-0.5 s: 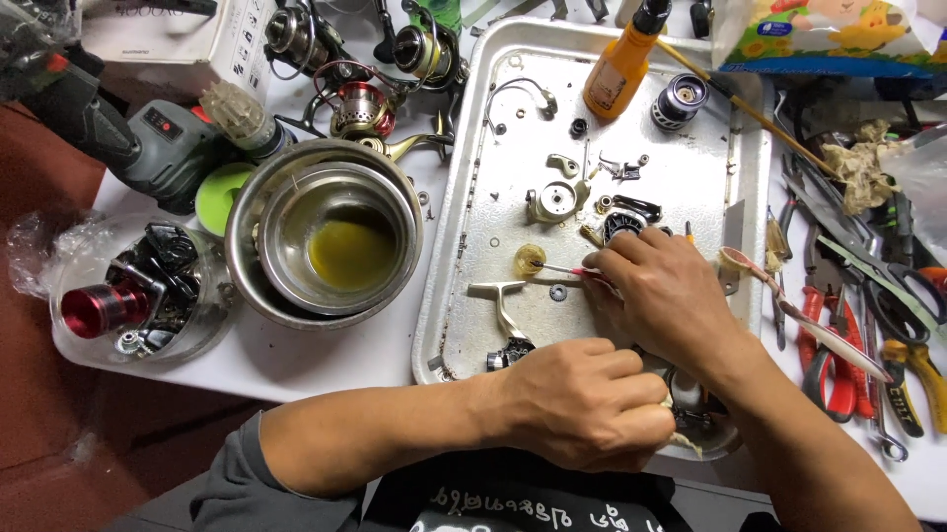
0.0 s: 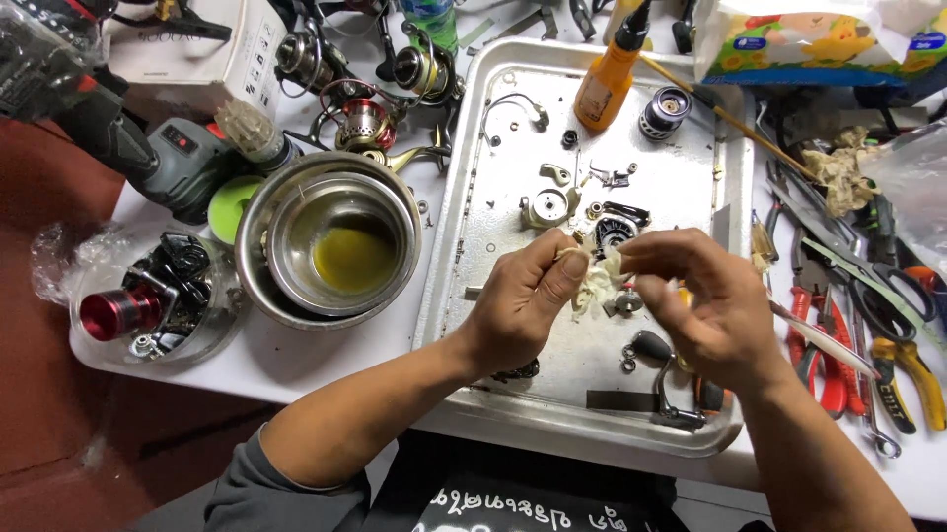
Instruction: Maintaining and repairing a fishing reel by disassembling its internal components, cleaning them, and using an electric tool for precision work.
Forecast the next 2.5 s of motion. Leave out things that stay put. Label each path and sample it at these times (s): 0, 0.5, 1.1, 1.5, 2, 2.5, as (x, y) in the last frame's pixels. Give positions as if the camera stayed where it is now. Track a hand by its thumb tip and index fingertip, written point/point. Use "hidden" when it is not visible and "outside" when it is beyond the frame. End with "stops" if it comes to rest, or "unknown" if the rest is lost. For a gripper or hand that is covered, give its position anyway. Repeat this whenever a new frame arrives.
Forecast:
left hand: (578, 260)/(579, 287) (589, 280)/(597, 260) (597, 282)/(603, 267) (609, 293)/(610, 264) (599, 282)/(601, 275) (502, 325)/(570, 178)
right hand: (635, 283)/(624, 247) (618, 291)/(626, 267) (613, 277)/(619, 255) (622, 275)/(624, 261) (607, 297)/(612, 264) (599, 292)/(597, 269)

